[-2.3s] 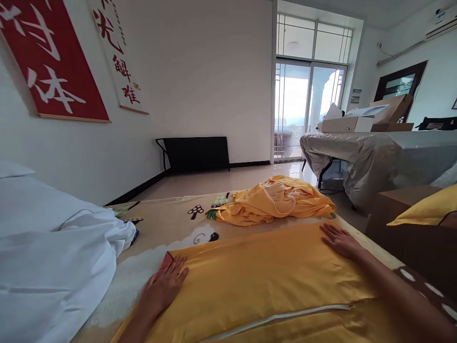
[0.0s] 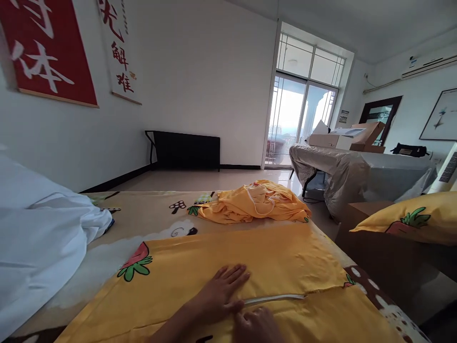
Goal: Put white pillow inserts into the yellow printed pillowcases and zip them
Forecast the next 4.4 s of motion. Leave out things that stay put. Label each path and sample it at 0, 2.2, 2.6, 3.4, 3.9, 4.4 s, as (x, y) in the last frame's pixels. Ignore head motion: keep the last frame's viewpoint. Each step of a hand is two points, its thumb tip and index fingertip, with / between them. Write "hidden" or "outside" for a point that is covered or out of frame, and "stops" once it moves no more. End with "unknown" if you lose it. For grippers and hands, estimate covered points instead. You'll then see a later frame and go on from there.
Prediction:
yellow printed pillowcase: (239, 293) (240, 299) outside stops
white pillow insert: (43, 252) outside (67, 159) (245, 215) (300, 232) (269, 231)
left hand: (246, 303)/(252, 274) outside unknown
right hand: (244, 326)/(238, 318) (239, 323)/(246, 342) (203, 339)/(212, 267) unknown

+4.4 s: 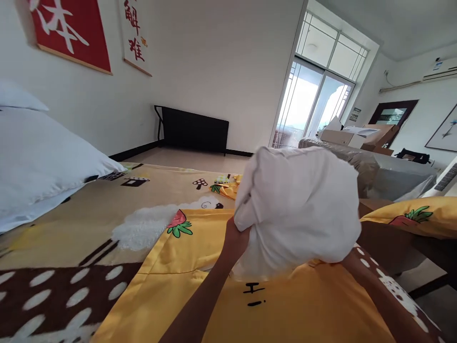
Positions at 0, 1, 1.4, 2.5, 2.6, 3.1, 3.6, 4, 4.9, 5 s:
white pillow insert: (296, 208) (292, 228) (300, 226) (341, 220) (341, 235) (329, 250) (330, 263) (325, 259) (335, 255) (336, 255)
left hand: (253, 223)/(255, 217) (235, 217)/(233, 218) (224, 225)/(226, 228) (269, 248)/(268, 255) (267, 255)/(267, 261) (271, 231)/(264, 235) (247, 216)/(244, 217) (235, 210)/(235, 214) (275, 230)/(275, 222) (276, 234)/(271, 221)

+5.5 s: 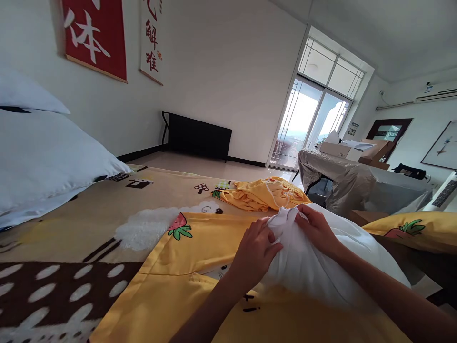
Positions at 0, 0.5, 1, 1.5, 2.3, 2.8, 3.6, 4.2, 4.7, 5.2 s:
white pillow insert: (331, 257) (329, 256) (332, 260) (331, 262) (327, 263) (332, 247) (341, 255) (327, 256) (324, 255) (317, 253)
left hand: (279, 246)/(273, 245) (266, 246)/(259, 243) (275, 237)/(273, 238) (278, 234)/(269, 245) (270, 233)/(268, 228) (271, 242)/(273, 240) (273, 252)/(266, 259) (255, 229)/(249, 216) (272, 233)/(268, 242) (264, 229)/(262, 231)
right hand: (294, 213)/(294, 221) (294, 218)/(290, 218) (281, 229)/(278, 231) (275, 228)/(273, 233) (290, 219)/(286, 222) (322, 196)/(320, 197) (333, 206)/(329, 201) (300, 214)/(291, 208) (293, 261)/(289, 233) (319, 248)/(310, 252)

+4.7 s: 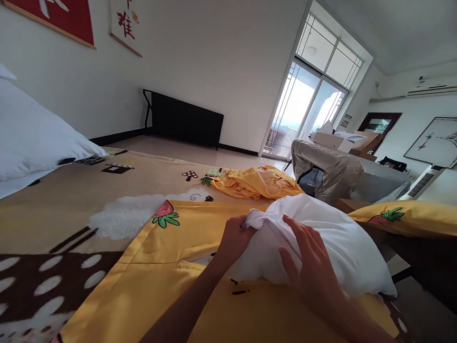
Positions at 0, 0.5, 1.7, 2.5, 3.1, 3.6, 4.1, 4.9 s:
yellow printed pillowcase: (237, 288) (237, 288) (237, 288) (208, 266) (208, 287) (191, 256) (228, 284) (219, 302)
white pillow insert: (314, 243) (306, 241) (317, 228) (312, 238) (319, 248) (332, 248) (331, 242) (324, 246)
left hand: (263, 222)/(258, 230) (255, 217)/(252, 220) (228, 201)/(232, 205) (266, 319)/(275, 318) (237, 246)/(246, 248) (248, 236)/(255, 232) (189, 255)/(193, 253) (188, 271)/(196, 250)
right hand: (283, 249)/(280, 222) (308, 236)/(300, 239) (295, 196)/(298, 204) (252, 231)/(260, 232) (242, 283)/(254, 279) (243, 277)/(250, 281) (241, 227)/(247, 226) (220, 253)/(229, 247)

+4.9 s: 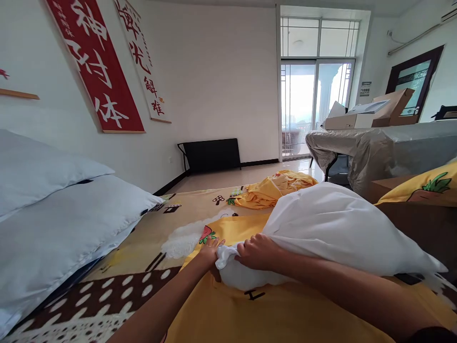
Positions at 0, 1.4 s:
yellow printed pillowcase: (253, 297) (240, 293)
left hand: (223, 273)/(227, 257) (229, 251)/(238, 231)
right hand: (237, 256)/(246, 250) (231, 249)/(223, 245)

